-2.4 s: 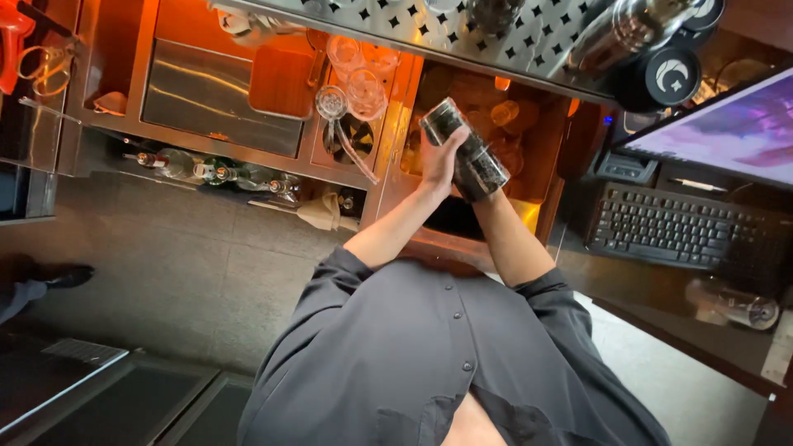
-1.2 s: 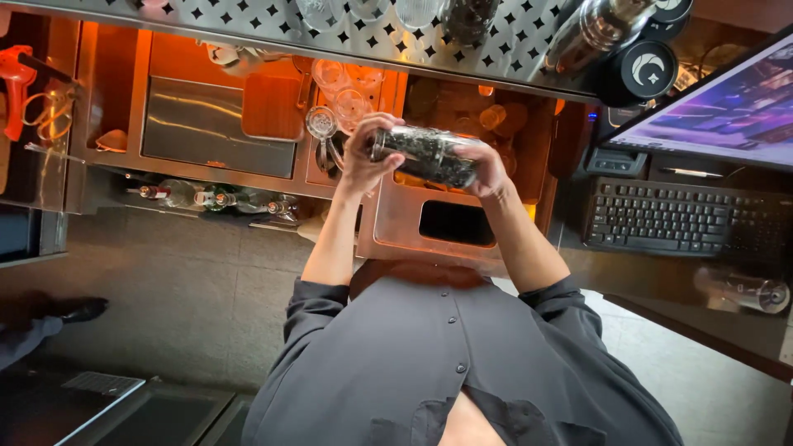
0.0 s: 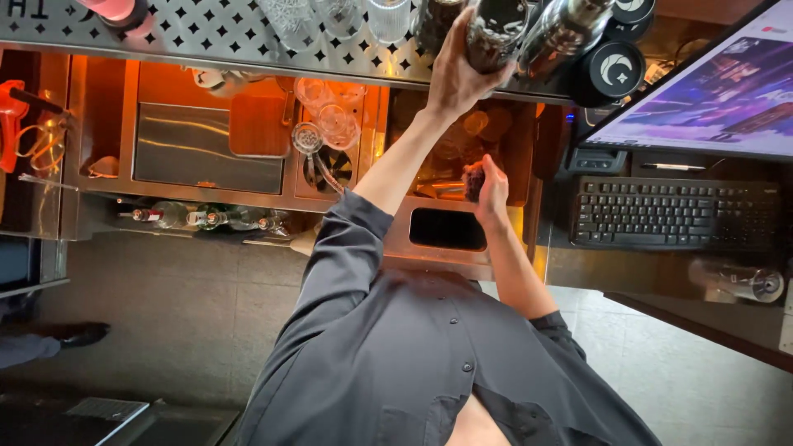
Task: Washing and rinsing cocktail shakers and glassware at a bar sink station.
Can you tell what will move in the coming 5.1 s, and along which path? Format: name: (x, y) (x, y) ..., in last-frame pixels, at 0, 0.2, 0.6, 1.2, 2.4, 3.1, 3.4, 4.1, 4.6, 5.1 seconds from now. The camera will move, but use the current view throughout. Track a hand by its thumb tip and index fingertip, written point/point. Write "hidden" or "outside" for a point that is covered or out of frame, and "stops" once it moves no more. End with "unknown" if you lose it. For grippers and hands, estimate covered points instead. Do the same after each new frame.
dark metal shaker tin: (498, 31) (493, 37) (466, 57) stops
dark scrubbing sponge: (475, 183) (475, 189) (484, 186) (471, 156) hidden (413, 150) (428, 153) (435, 162) (429, 148) (424, 165)
fine mesh strainer with wire handle: hidden hidden hidden hidden (432, 184) (416, 151) (430, 150) (430, 151) (425, 144) (410, 152)
left hand: (513, 67)/(473, 6) (507, 70)/(470, 21) (437, 116)/(421, 94) (393, 161)/(392, 146) (417, 187)/(417, 175) (406, 142)/(428, 143) (421, 142)/(436, 144) (424, 135)/(433, 140) (415, 135)/(428, 130) (397, 138)/(415, 139)
right hand: (489, 158)/(475, 169) (490, 167)/(474, 178) (487, 175)/(483, 176) (468, 159)/(476, 152) (431, 185)/(434, 180) (420, 165)/(420, 143) (421, 159)/(420, 146) (419, 157)/(416, 146) (422, 144)/(419, 138) (423, 157)/(421, 156)

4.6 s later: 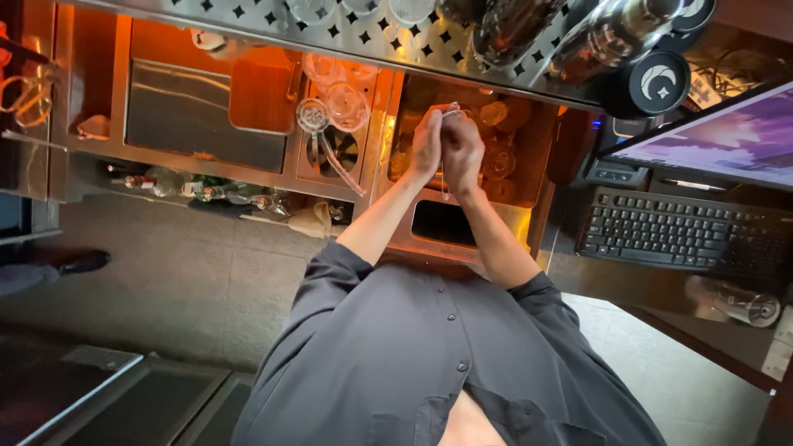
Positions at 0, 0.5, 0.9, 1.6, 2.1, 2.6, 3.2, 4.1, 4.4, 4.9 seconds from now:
dark scrubbing sponge: (454, 134) (445, 152) (422, 142) (454, 141) (487, 160) (483, 163) (478, 160) hidden hidden hidden
fine mesh strainer with wire handle: (449, 126) (430, 132) (419, 126) (333, 149) (337, 131) stops
fine mesh strainer with wire handle: hidden hidden hidden hidden hidden hidden hidden (420, 120) (439, 126) (438, 122)
left hand: (439, 116)/(453, 111) (417, 115)/(436, 117) (402, 106)/(423, 114) (340, 126)/(351, 132) (413, 158)/(413, 146) (433, 132)/(425, 120) (430, 118)/(429, 115) (423, 114)/(431, 106) (435, 111)/(449, 102) (430, 118)/(444, 100)
right hand: (446, 129)/(444, 121) (445, 143)/(443, 141) (426, 143)/(423, 124) (429, 143)/(439, 139) (472, 156)/(480, 161) (468, 161)/(474, 162) (463, 155)/(468, 157) (430, 119)/(422, 111) (443, 109)/(437, 118) (437, 113)/(431, 117)

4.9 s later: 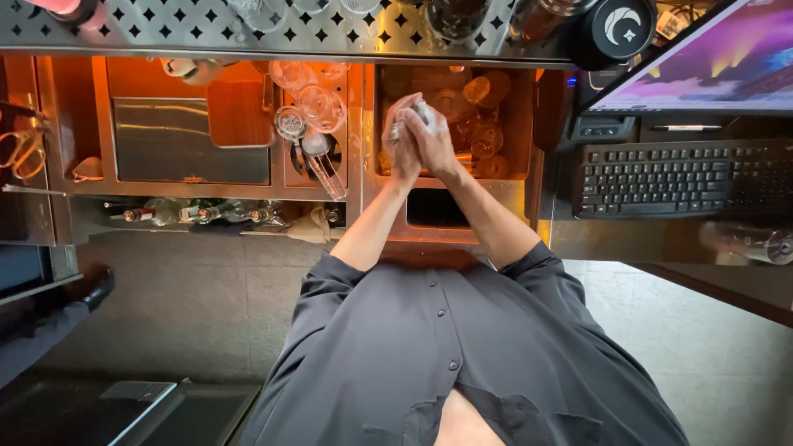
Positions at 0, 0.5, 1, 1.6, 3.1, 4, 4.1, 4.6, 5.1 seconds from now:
dark scrubbing sponge: hidden (466, 103) (436, 124) (402, 149) (465, 156) (449, 146) (447, 144) (435, 137) (419, 142)
fine mesh strainer with wire handle: (411, 119) (419, 117) (391, 118) (379, 139) (321, 153) (300, 147) stops
left hand: (403, 116)/(415, 97) (402, 103)/(411, 95) (391, 109)/(407, 101) (365, 138)/(361, 128) (365, 172)/(364, 161) (351, 168)/(350, 158) (357, 163)/(359, 154) (404, 135)/(404, 141) (398, 115)/(400, 125)
right hand: (407, 110)/(403, 115) (476, 87)/(462, 89) (408, 141)/(397, 128) (395, 148)/(396, 144) (463, 157)/(462, 152) (411, 172)/(410, 147) (408, 169)/(410, 146) (427, 115)/(428, 115) (416, 122)/(409, 124)

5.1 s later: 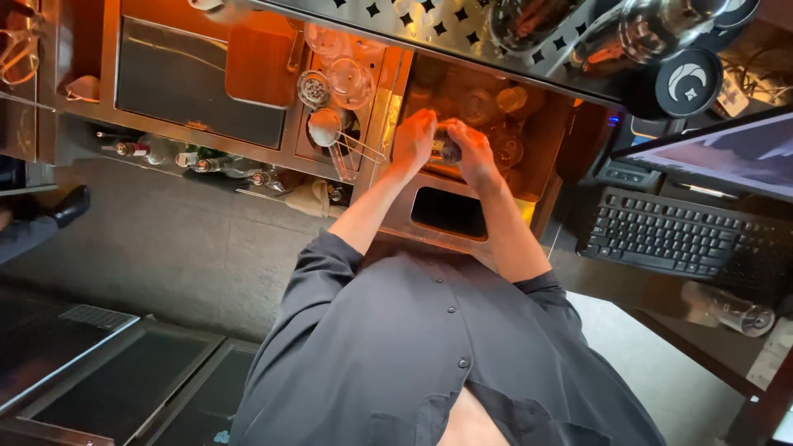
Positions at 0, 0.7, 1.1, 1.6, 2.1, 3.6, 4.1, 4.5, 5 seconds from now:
dark scrubbing sponge: (450, 149) (441, 143) (451, 135) (445, 148) (478, 128) hidden hidden (467, 130) (463, 123)
small clear shot glass: (439, 129) (438, 128) (432, 126) (434, 133) (407, 83) outside stops
small clear shot glass: hidden hidden hidden hidden hidden hidden hidden (456, 145) (447, 123)
left hand: (430, 112)/(430, 122) (432, 115)/(429, 119) (424, 111)/(423, 118) (429, 115)/(420, 117) (393, 64)/(389, 81) (426, 158)/(424, 151) (430, 147)/(428, 149) (442, 144)/(453, 146) (430, 115)/(441, 113)
right hand: (451, 126)/(443, 127) (454, 125)/(447, 133) (462, 120)/(452, 123) (455, 133)/(440, 119) (465, 121)/(467, 124) (479, 152)/(477, 154) (476, 134)/(475, 134) (471, 123)/(467, 108) (460, 119)/(476, 110)

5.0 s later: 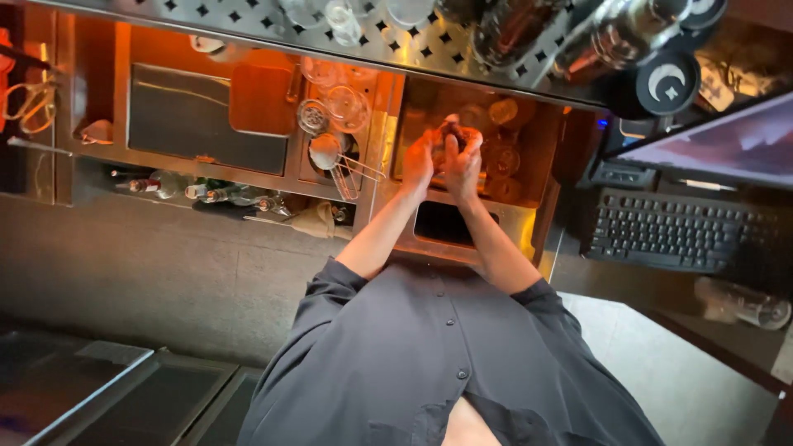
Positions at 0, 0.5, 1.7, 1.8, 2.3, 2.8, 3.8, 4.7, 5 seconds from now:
dark scrubbing sponge: (456, 138) (457, 151) (453, 141) (455, 140) (470, 139) (477, 143) (478, 145) hidden hidden
small clear shot glass: (441, 139) (442, 140) (438, 134) (438, 136) (443, 140) (411, 75) (346, 28) stops
left hand: (424, 132)/(435, 130) (447, 127)/(444, 128) (445, 143)/(437, 128) (442, 143)/(436, 130) (447, 168)/(445, 154) (424, 90)/(402, 60) (415, 128)/(419, 117) (424, 168)/(426, 158) (422, 171)/(424, 161)
right hand: (452, 134)/(467, 125) (455, 131)/(446, 136) (443, 140)/(444, 122) (440, 146)/(438, 136) (452, 146)/(452, 135) (483, 137)/(485, 131) (475, 144)/(483, 136) (495, 129)/(512, 113) (504, 129)/(512, 120)

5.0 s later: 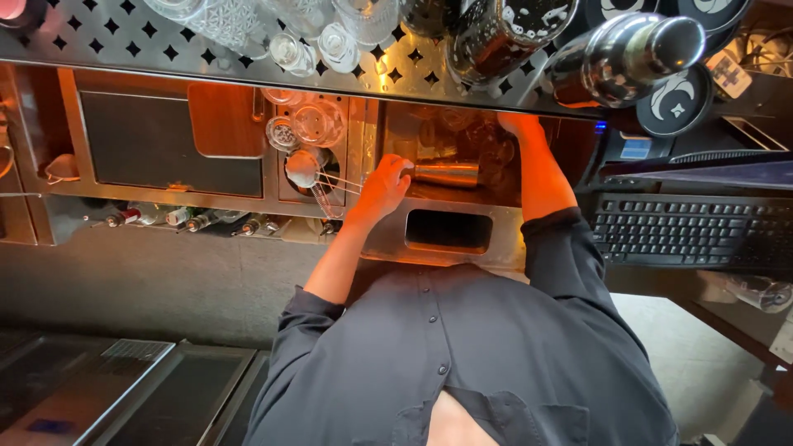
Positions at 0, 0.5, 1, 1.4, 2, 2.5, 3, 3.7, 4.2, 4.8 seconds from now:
dark scrubbing sponge: hidden hidden hidden hidden hidden hidden hidden (468, 170) (484, 188) (455, 153)
tall clear drinking glass: hidden hidden hidden hidden hidden hidden (446, 127) (440, 175) (453, 170) (440, 163)
left hand: (407, 176)/(409, 164) (407, 176)/(410, 165) (412, 167)/(410, 151) (445, 89)/(445, 90) (428, 74)/(430, 68) (437, 93)/(429, 83) (402, 122)/(417, 130) (417, 158)/(420, 171) (453, 156)/(431, 145) (437, 193)/(426, 157)
right hand: (498, 113)/(509, 99) (495, 115)/(494, 113) (481, 113)/(497, 108) (445, 96)/(453, 84) (452, 39)/(464, 26) (452, 60)/(466, 53) (466, 136)/(479, 109) (459, 151)/(451, 159) (458, 185)/(451, 178) (473, 133)/(468, 129)

